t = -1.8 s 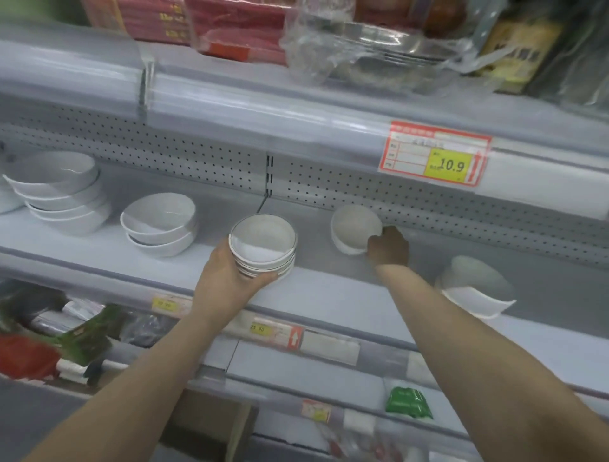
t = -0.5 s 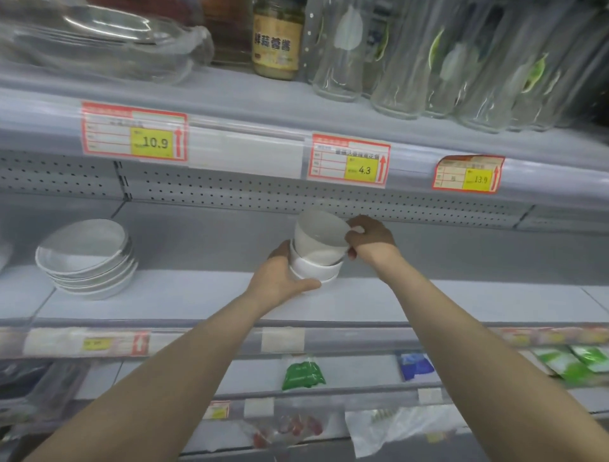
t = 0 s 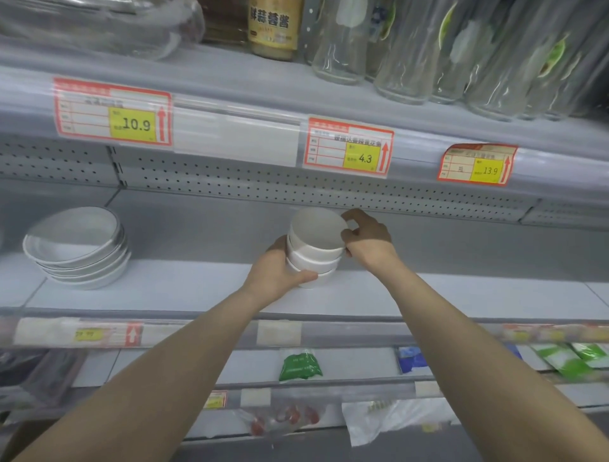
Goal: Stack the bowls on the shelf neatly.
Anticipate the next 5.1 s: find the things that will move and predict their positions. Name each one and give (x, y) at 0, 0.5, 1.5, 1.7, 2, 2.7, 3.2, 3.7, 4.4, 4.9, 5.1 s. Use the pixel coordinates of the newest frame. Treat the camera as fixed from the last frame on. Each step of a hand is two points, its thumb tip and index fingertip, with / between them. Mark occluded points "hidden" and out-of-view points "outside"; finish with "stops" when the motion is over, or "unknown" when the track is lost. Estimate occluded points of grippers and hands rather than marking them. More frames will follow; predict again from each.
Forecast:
small deep white bowl: (318, 235) (318, 233) (198, 231) (203, 231) (208, 231) stops
stack of two deep white bowls: (313, 266) (312, 264) (205, 263) (208, 262) (214, 265) stops
left hand: (315, 273)/(297, 240) (317, 283)/(300, 246) (202, 288)/(175, 249) (204, 289)/(177, 250) (170, 293)/(158, 268) outside outside outside outside outside outside
right hand: (348, 233)/(340, 220) (342, 231)/(339, 244) (226, 221)/(228, 238) (226, 213)/(221, 218) (192, 198)/(187, 184) outside outside outside/(19, 225) outside outside outside

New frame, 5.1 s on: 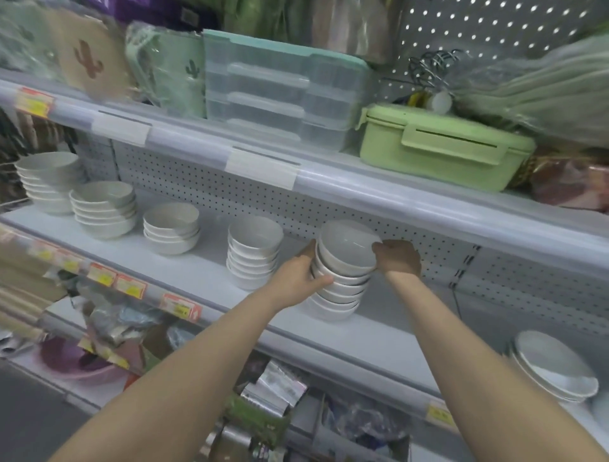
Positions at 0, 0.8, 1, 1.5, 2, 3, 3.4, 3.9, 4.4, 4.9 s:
glossy white bowl: (348, 247) (346, 249) (347, 249) (352, 245) (362, 238) (208, 195) (177, 197) (178, 211) stops
left hand: (334, 276)/(321, 239) (338, 273)/(328, 247) (340, 277)/(328, 242) (344, 277)/(328, 246) (348, 287)/(315, 235) (158, 250)/(145, 225) (151, 246)/(133, 222) (171, 243)/(161, 213) (167, 242)/(163, 215) (157, 250)/(163, 219)
right hand: (379, 251)/(374, 257) (378, 240)/(375, 255) (379, 244)/(373, 258) (383, 250)/(385, 255) (392, 244)/(390, 250) (238, 199)/(236, 205) (201, 197)/(200, 194) (200, 209)/(201, 203) (199, 205)/(198, 203) (200, 192)/(210, 193)

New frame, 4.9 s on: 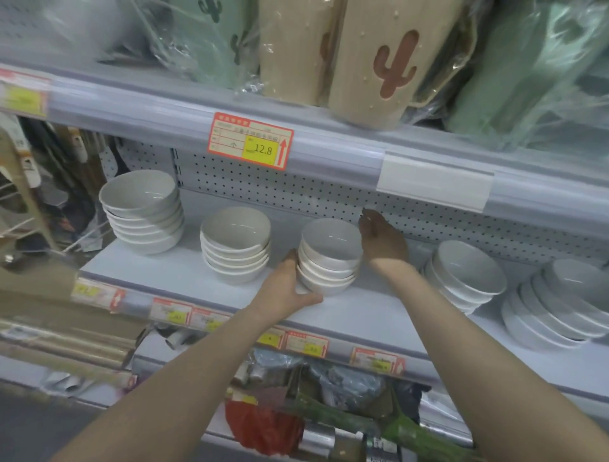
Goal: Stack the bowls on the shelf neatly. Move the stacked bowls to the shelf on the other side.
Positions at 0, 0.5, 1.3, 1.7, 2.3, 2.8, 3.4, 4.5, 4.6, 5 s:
stack of five cream-white bowls: (143, 211) (143, 211) (143, 211) (154, 212) (136, 212) (67, 307) hidden hidden hidden hidden
left hand: (322, 298)/(303, 252) (232, 309)/(231, 288) (125, 249)/(116, 196) (139, 256)/(142, 205) (97, 253)/(135, 204) outside/(92, 294) unknown
right hand: (366, 218)/(362, 213) (278, 208)/(276, 187) (145, 174)/(180, 168) (120, 212)/(170, 181) (94, 224)/(148, 197) outside/(91, 300) unknown

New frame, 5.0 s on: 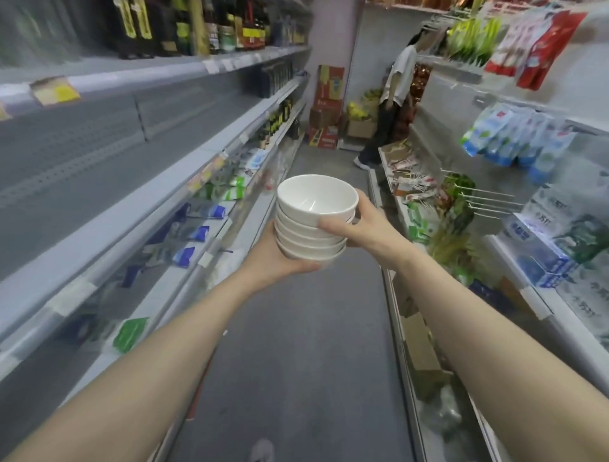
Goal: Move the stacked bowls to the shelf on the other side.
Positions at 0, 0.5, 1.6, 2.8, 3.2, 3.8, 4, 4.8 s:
stack of five cream-white bowls: (314, 218) (322, 133) (310, 92) (288, 83) (272, 84) (261, 89) stops
left hand: (321, 263)/(308, 217) (323, 163)/(319, 138) (313, 107)/(305, 96) (294, 91)/(286, 83) (280, 92)/(271, 85) (269, 97)/(256, 91) (268, 96)/(260, 92) (265, 92)/(258, 89)
right hand: (323, 224)/(331, 192) (325, 133)/(331, 116) (313, 88)/(315, 82) (290, 81)/(288, 76) (276, 83)/(271, 79) (266, 88)/(260, 82) (266, 87)/(258, 82) (271, 83)/(266, 75)

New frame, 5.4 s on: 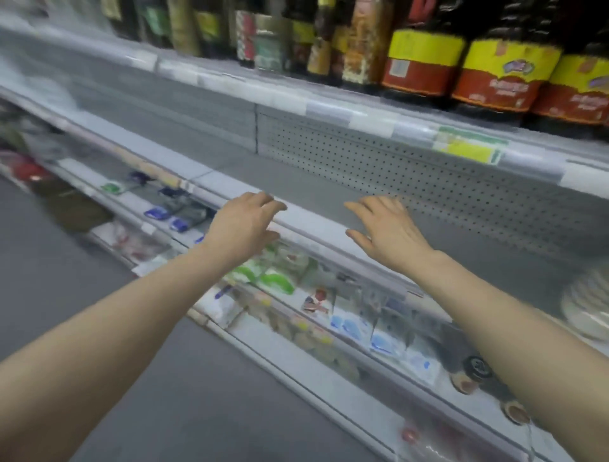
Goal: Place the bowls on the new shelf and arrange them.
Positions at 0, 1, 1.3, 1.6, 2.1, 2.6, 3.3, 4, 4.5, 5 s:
left hand: (268, 242)/(274, 214) outside outside outside outside outside outside outside outside outside
right hand: (350, 230)/(350, 202) (37, 130)/(29, 119) outside outside outside outside outside outside outside outside

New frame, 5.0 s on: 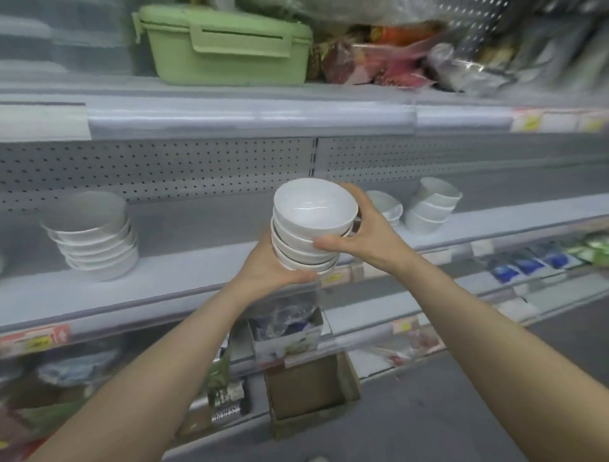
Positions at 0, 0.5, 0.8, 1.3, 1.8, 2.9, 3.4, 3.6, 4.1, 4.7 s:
glossy white bowl: (315, 207) (539, 235) outside outside outside outside outside outside outside outside
stack of four white bowls: (306, 251) (497, 276) outside outside outside outside outside outside outside outside
left hand: (320, 276)/(302, 217) (508, 309)/(498, 245) outside outside outside outside outside outside outside outside
right hand: (315, 242)/(332, 187) (540, 269)/(573, 220) outside outside outside outside outside outside outside outside

